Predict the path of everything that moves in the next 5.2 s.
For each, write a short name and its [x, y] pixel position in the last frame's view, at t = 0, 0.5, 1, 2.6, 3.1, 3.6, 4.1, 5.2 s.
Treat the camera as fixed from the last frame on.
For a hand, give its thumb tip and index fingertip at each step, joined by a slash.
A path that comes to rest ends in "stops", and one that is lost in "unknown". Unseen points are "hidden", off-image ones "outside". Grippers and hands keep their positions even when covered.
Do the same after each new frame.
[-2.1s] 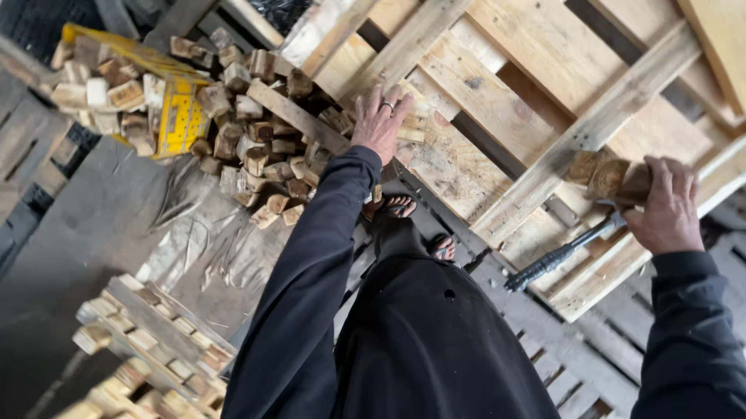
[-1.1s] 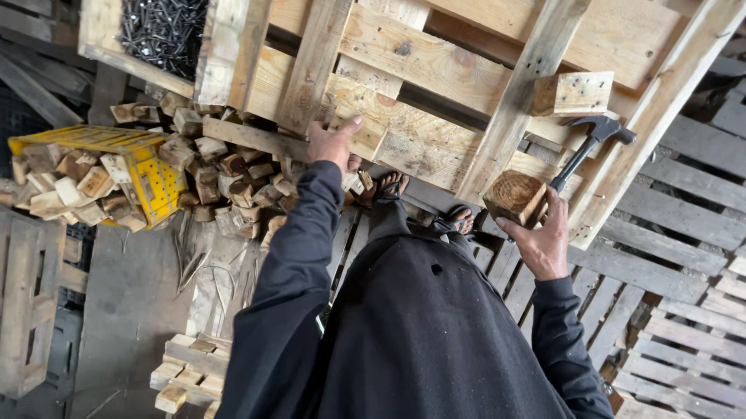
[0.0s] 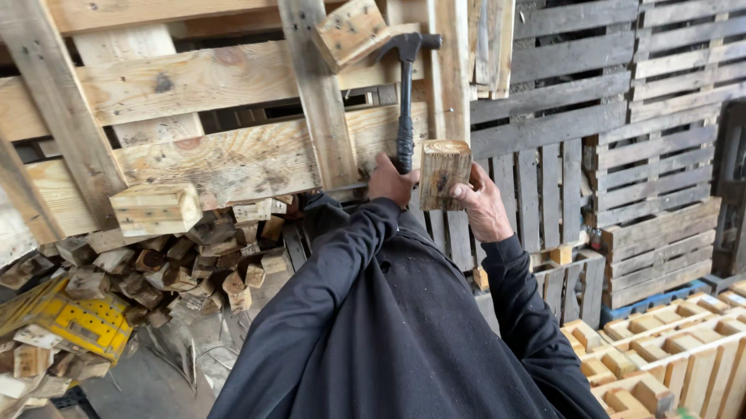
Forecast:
dark brown wooden block: [445, 175] [442, 161] [398, 161] [295, 166] [299, 169] [279, 172] stops
light wooden block with nail holes: [351, 33] [351, 33] [351, 33] [349, 48] [393, 152] [397, 152] [410, 157] [412, 160]
claw hammer: [406, 99] [397, 98] [291, 107] [220, 107] stops
left hand: [424, 163]/[395, 157] [393, 163]/[377, 162] [318, 185]/[309, 188] [301, 192]/[287, 137] [297, 197]/[295, 150] [373, 174]/[332, 118] [433, 140]/[434, 101] [412, 179]/[397, 120]
right hand: [454, 187]/[454, 153] [434, 185]/[459, 134] [390, 184]/[412, 132] [362, 63]/[326, 12] [408, 184]/[415, 110] [421, 181]/[440, 143] [363, 227]/[366, 185] [443, 173]/[431, 132]

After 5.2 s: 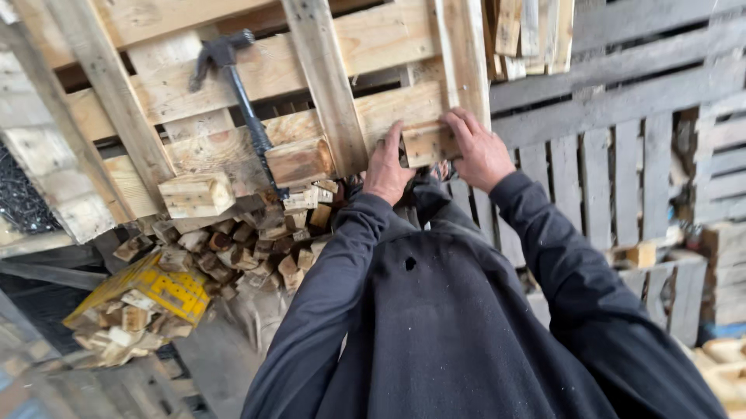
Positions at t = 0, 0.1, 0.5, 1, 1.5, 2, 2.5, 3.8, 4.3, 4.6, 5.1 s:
light wooden block with nail holes: [429, 143] [429, 139] [433, 129] [433, 129] [433, 129] hidden hidden [444, 150] [442, 153] [445, 149] hidden
long pale wooden plank: hidden hidden outside outside outside [276, 116] [285, 151] [309, 176] [305, 181] [305, 178] [302, 139]
left hand: [425, 162]/[404, 101] [437, 171]/[402, 101] [352, 25]/outside outside outside [220, 194]/[132, 210] [221, 177]/[147, 209] [427, 181]/[425, 120] [427, 183]/[423, 126] [432, 178]/[426, 121] [434, 169]/[413, 126]
right hand: [462, 155]/[445, 111] [460, 153]/[442, 106] [409, 72]/[408, 13] outside outside [421, 151]/[403, 98] [409, 160]/[382, 107] [442, 175]/[436, 113] [439, 170]/[433, 116] [439, 166]/[435, 113] [481, 141]/[482, 111]

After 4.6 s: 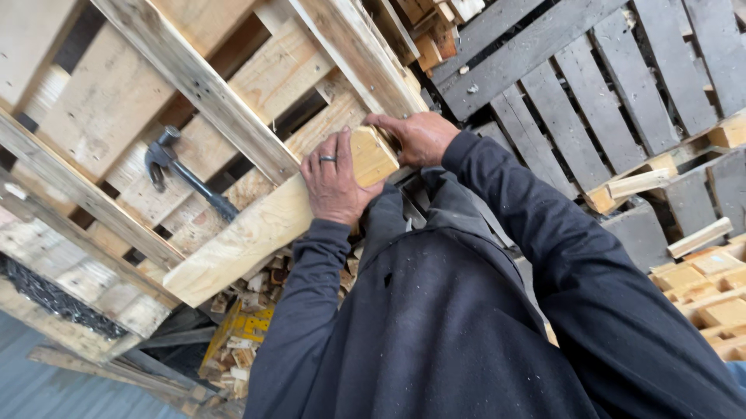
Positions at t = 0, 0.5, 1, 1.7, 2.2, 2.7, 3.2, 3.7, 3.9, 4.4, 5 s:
long pale wooden plank: [275, 219] [260, 186] stops
handful of nails: hidden hidden hidden hidden [67, 295] [29, 330] [69, 320] [56, 329] [57, 330] [36, 326] [76, 287]
left hand: [387, 174]/[345, 125] [366, 175]/[313, 150] [89, 289]/[88, 283] [52, 324]/[43, 326] [60, 318]/[50, 318] [14, 352]/[7, 327] [62, 331]/[42, 333] [34, 347]/[31, 330] [27, 346]/[32, 335] [28, 349]/[12, 340] [54, 313]/[61, 299]
right hand: [387, 159]/[356, 109] [412, 120]/[402, 86] [169, 219]/[163, 213] [78, 304]/[27, 300] [71, 296]/[60, 297] [36, 328]/[29, 330] [68, 293]/[54, 288] [34, 300]/[37, 295] [5, 313]/[7, 311] [11, 327]/[11, 324] [75, 280]/[74, 271]

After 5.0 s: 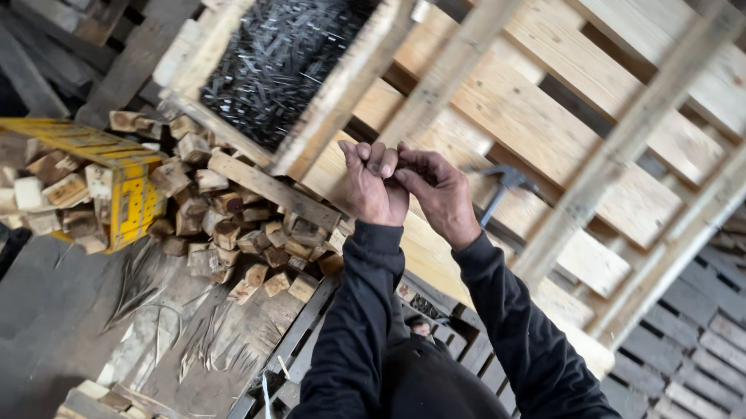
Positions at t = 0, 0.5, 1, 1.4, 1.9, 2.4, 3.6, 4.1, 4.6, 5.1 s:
claw hammer: [492, 205] [492, 205] [492, 205] [492, 205] [492, 205] [492, 205] hidden [516, 218] stops
handful of nails: [388, 172] [501, 347] outside outside [501, 392] [484, 299] [451, 253] [432, 271] [415, 402] [415, 403]
left hand: [335, 139]/[364, 154] [473, 281]/[489, 306] outside outside [502, 391]/[511, 390] [495, 300]/[495, 297] [463, 249]/[454, 250] [436, 247]/[438, 254] [432, 368]/[440, 367] [436, 367]/[438, 366]
right hand: [401, 174]/[403, 166] [523, 364]/[523, 361] outside outside [524, 398]/[524, 395] [498, 310]/[496, 302] unknown

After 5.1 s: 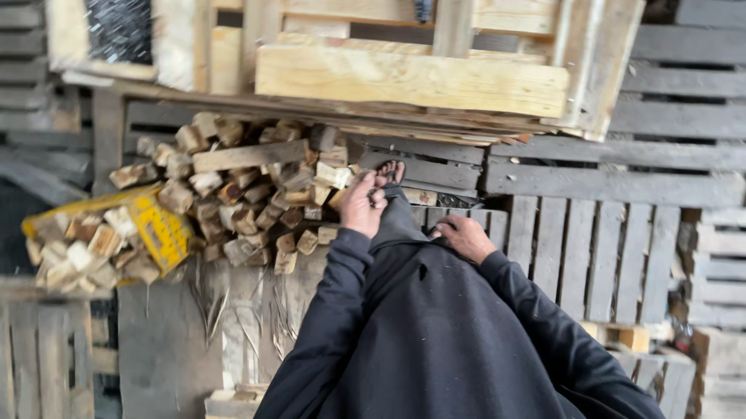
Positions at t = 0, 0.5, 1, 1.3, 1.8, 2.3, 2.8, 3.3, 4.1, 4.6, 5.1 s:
long pale wooden plank: [411, 80] [411, 80] [411, 80] [411, 80] [411, 80] [411, 80] [411, 80] [411, 80] [411, 80] [411, 80] [415, 10]
handful of nails: [374, 198] [363, 149] [351, 102] [345, 75] [378, 109] [377, 116] [364, 98] [348, 66] hidden hidden hidden
left hand: [373, 154]/[375, 153] [434, 84]/[434, 91] [382, 34]/[382, 41] [353, 70]/[349, 73] [385, 109]/[382, 103] [383, 115]/[381, 108] [374, 92]/[375, 85] [343, 25]/[355, 46] [426, 104]/[414, 88] [347, 61]/[366, 67] outside
right hand: [426, 217]/[426, 214] [425, 177]/[424, 179] [434, 149]/[433, 145] [421, 172]/[421, 151] [413, 159]/[413, 139] [412, 161]/[410, 144] [412, 150]/[412, 128] [407, 130]/[407, 110] [428, 216]/[431, 214] [417, 177]/[421, 168] [424, 112]/[440, 79]

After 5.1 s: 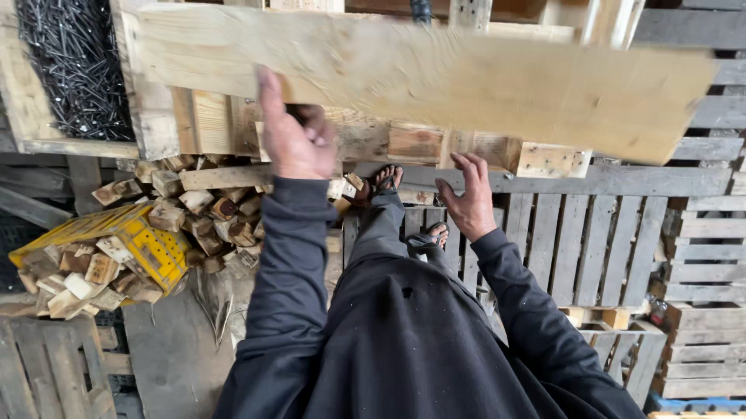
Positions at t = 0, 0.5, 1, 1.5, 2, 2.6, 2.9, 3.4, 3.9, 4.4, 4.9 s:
long pale wooden plank: [425, 79] [202, 94] [266, 99] [348, 55] [413, 160] [410, 147] [475, 115] [544, 107] [527, 113] [518, 126] [473, 142]
left hand: [257, 76]/[272, 62] [92, 182]/[126, 158] [177, 174]/[205, 164] outside [498, 155]/[449, 145] [502, 146]/[454, 139] outside [334, 79]/[344, 80] [317, 93]/[316, 121] [327, 110]/[322, 137] [294, 118]/[294, 146]
right hand: [434, 177]/[451, 145] [298, 206]/[291, 182] [403, 192]/[400, 182] [338, 152]/[332, 119] [380, 169]/[376, 167] [376, 173]/[369, 163] [462, 132]/[458, 142] [525, 116]/[512, 113] [511, 132]/[499, 121] [520, 130]/[511, 130] [467, 148]/[457, 147]

